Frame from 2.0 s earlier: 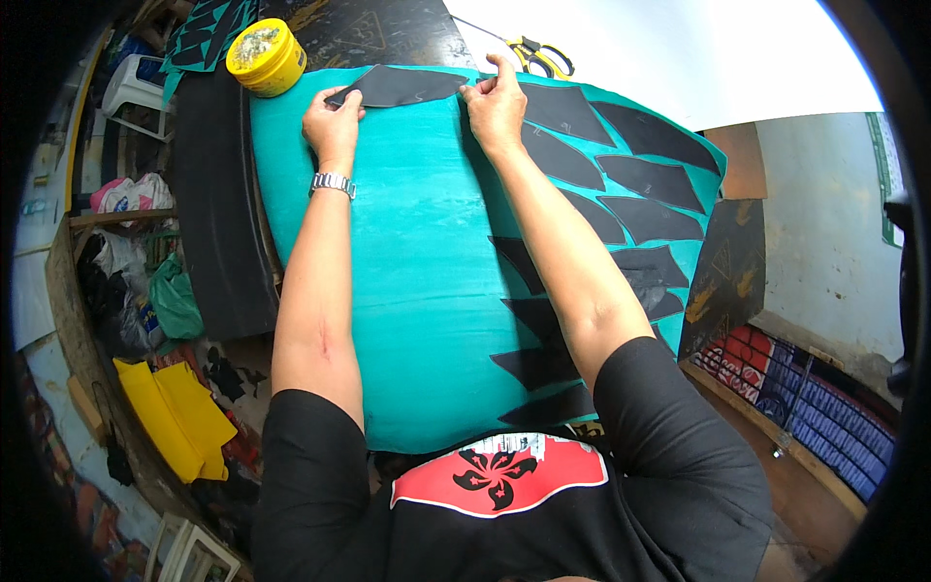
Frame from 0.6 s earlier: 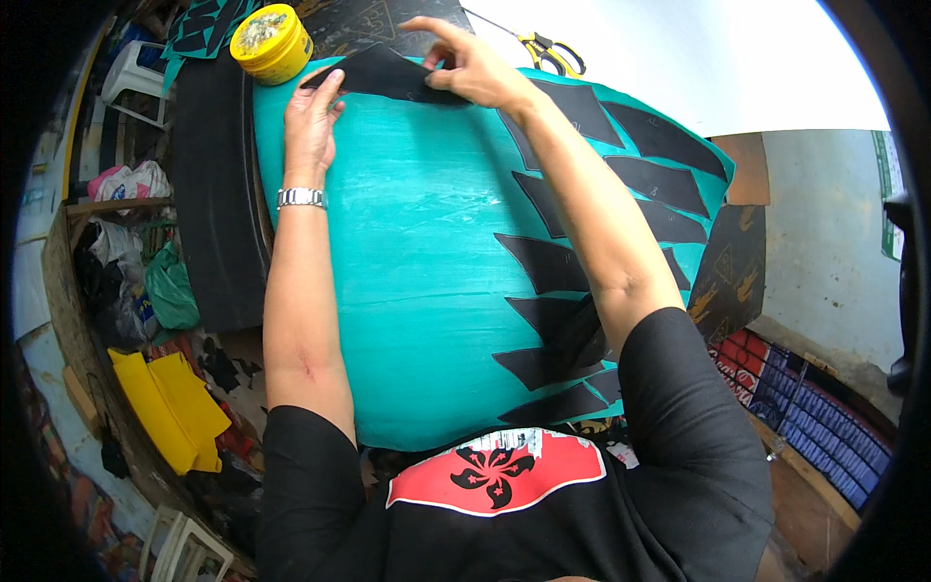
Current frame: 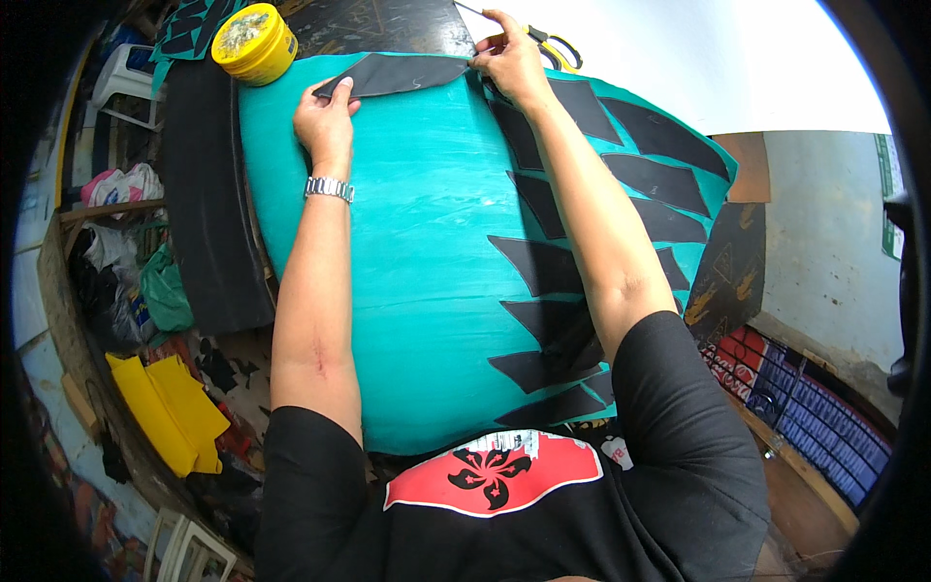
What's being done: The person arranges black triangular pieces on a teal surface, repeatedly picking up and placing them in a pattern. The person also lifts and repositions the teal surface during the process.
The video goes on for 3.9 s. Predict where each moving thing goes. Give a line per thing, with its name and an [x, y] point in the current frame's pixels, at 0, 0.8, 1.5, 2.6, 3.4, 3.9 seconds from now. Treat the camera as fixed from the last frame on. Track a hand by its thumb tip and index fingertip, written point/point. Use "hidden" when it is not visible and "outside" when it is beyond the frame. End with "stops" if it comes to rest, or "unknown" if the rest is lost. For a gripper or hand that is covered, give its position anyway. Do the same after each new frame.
black pointed cutout piece: hidden hidden hidden [616, 312] [477, 182] [410, 112]
left hand: [350, 79]/[338, 79] [360, 81]/[347, 83] [395, 97]/[394, 62] [580, 351]/[597, 330] [462, 202]/[463, 168] [388, 112]/[361, 103]
right hand: [475, 61]/[486, 15] [474, 57]/[490, 6] [390, 107]/[405, 60] [611, 346]/[612, 317] [529, 185]/[605, 108] [475, 94]/[511, 44]

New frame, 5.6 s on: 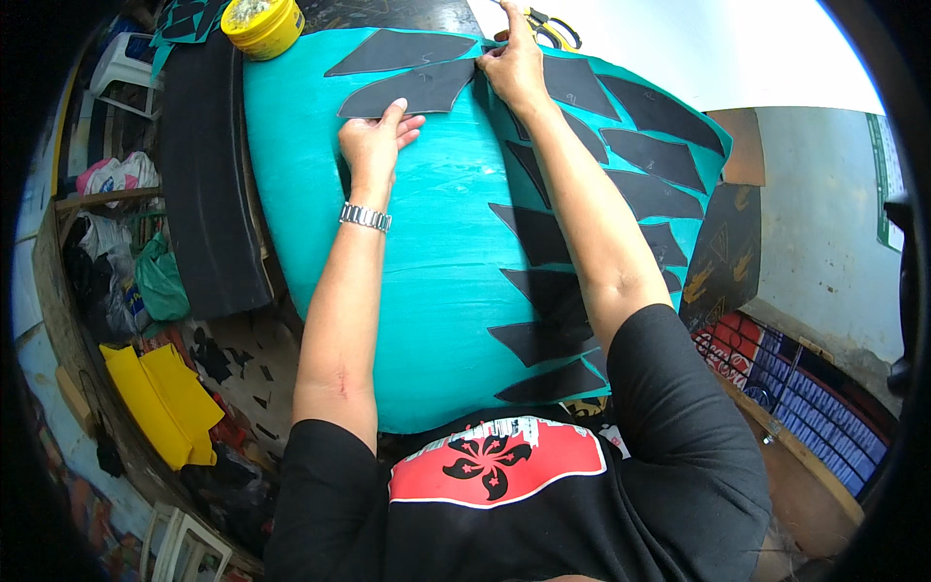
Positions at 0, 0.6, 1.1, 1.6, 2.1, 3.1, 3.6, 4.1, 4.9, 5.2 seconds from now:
black pointed cutout piece: hidden hidden hidden hidden hidden hidden hidden [596, 278] [581, 249] [447, 190]
left hand: [404, 101]/[402, 103] [389, 92]/[391, 106] [393, 91]/[391, 107] [388, 90]/[391, 105] [369, 92]/[348, 107] [347, 102]/[323, 96] [308, 97]/[293, 75] [449, 159]/[443, 136] [574, 277]/[537, 184] [428, 168]/[426, 147]
right hand: [488, 49]/[504, 3] [495, 53]/[508, 9] [494, 48]/outside [477, 65]/[490, 12] [415, 127]/[423, 75] [349, 154]/[348, 99] [495, 115]/[500, 55] [570, 330]/[567, 321] [604, 233]/[598, 219] [483, 197]/[473, 141]

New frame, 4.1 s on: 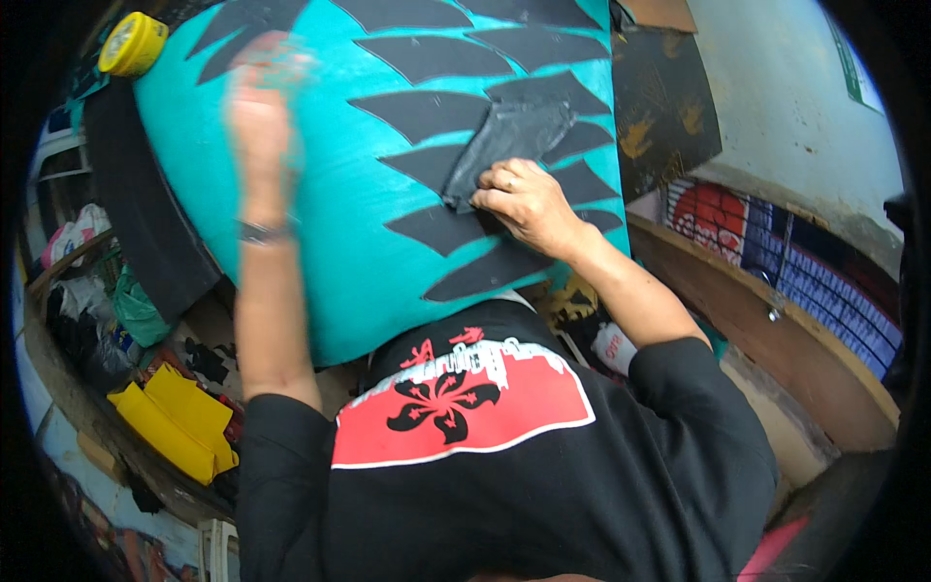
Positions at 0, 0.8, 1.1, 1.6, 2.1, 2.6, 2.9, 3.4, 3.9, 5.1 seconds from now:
black pointed cutout piece: [502, 145] [412, 94] [294, 103] [287, 76] [302, 106] [324, 72] [300, 73] [304, 66] stops
left hand: [295, 77]/[286, 60] [435, 134]/[355, 55] [266, 91]/[265, 75] [252, 89]/[248, 83] [316, 91]/[305, 85] [315, 121]/[307, 116] [262, 90]/[256, 94] [265, 88]/[252, 89] [268, 89]/[248, 84] [266, 84]/[250, 79]
right hand: [490, 210]/[481, 200] [433, 69]/[419, 57] [322, 93]/[315, 51] [343, 41]/[352, 5] [267, 48]/[248, 9] [355, 12]/outside [360, 34]/[364, 1] [363, 26]/outside stops

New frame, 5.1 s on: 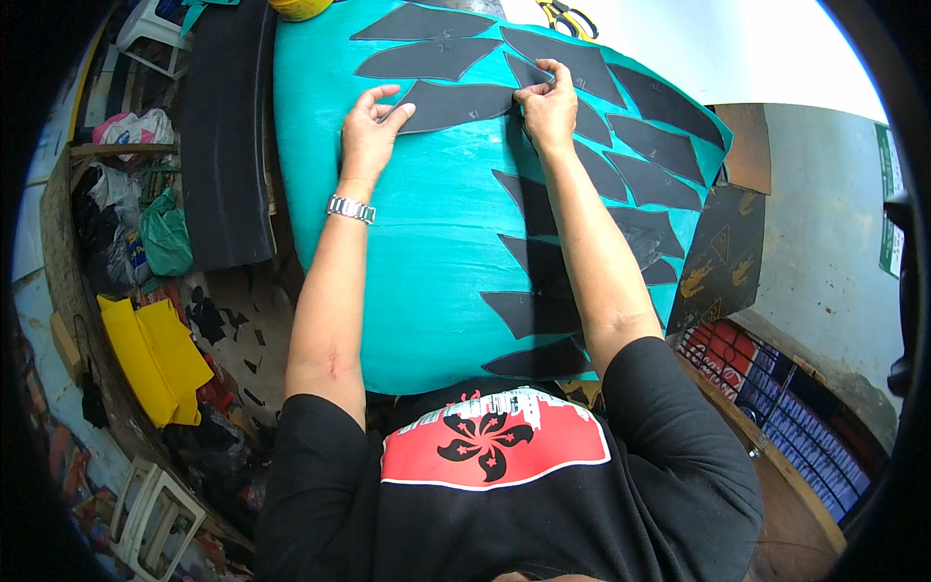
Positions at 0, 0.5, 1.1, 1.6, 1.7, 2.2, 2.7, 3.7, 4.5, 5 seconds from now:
black pointed cutout piece: [451, 105] [455, 102] [452, 103] [450, 104] [451, 105] [454, 103] [454, 101] [433, 99] [443, 100] [443, 100]
left hand: [414, 106]/[398, 91] [416, 105]/[396, 92] [412, 105]/[392, 91] [409, 107]/[390, 92] [409, 106]/[390, 91] [411, 106]/[389, 91] [413, 105]/[385, 89] [381, 105]/[356, 90] [458, 169]/[443, 119] [474, 146]/[454, 111]
right hand: [518, 94]/[537, 65] [520, 93]/[546, 68] [517, 92]/[541, 64] [511, 94]/[552, 54] [511, 94]/[553, 55] [519, 90]/[558, 54] [520, 88]/[559, 52] [438, 139]/[448, 81] [441, 142]/[444, 89] [465, 132]/[484, 85]

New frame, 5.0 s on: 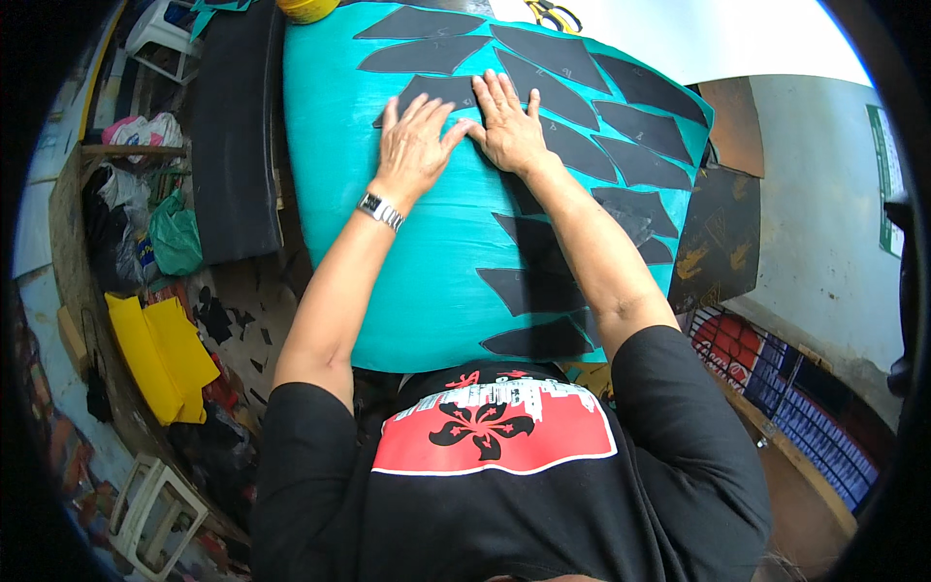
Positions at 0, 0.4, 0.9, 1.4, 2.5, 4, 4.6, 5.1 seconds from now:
black pointed cutout piece: hidden hidden [596, 230] [570, 242] [452, 142] [441, 138] stops
left hand: [467, 134]/[448, 103] [421, 111]/[386, 76] [543, 277]/[550, 218] [557, 272]/[556, 221] [444, 161]/[435, 164] [403, 137]/[393, 144] stops
right hand: [460, 123]/[476, 79] [489, 86]/[501, 50] [567, 269]/[563, 248] [575, 243]/[573, 221] [494, 120]/[519, 89] [485, 132]/[522, 94] [486, 127]/[524, 92] [483, 130]/[517, 87]

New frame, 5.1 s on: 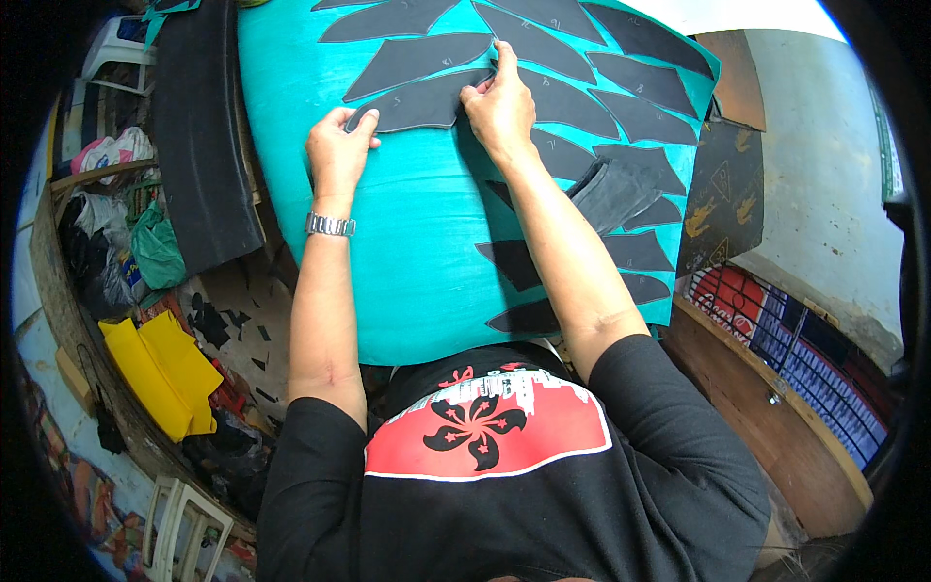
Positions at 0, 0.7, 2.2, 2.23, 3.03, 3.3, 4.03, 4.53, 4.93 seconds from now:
black pointed cutout piece: hidden hidden [605, 195] [605, 195] [635, 170] [770, 153] [426, 151] stops
left hand: [376, 112]/[368, 121] [373, 114]/[357, 128] [558, 238]/[561, 197] [557, 239]/[561, 198] [555, 229]/[576, 201] [573, 237]/[574, 211] [393, 158]/[375, 138] [388, 150]/[357, 131] [391, 153]/[362, 130]
right hand: [468, 92]/[502, 43] [443, 128]/[460, 75] [580, 237]/[582, 214] [579, 237]/[581, 215] [672, 172]/[675, 165] [801, 192]/[809, 192] [485, 133]/[492, 130] [481, 134]/[489, 137] [487, 136]/[495, 138]

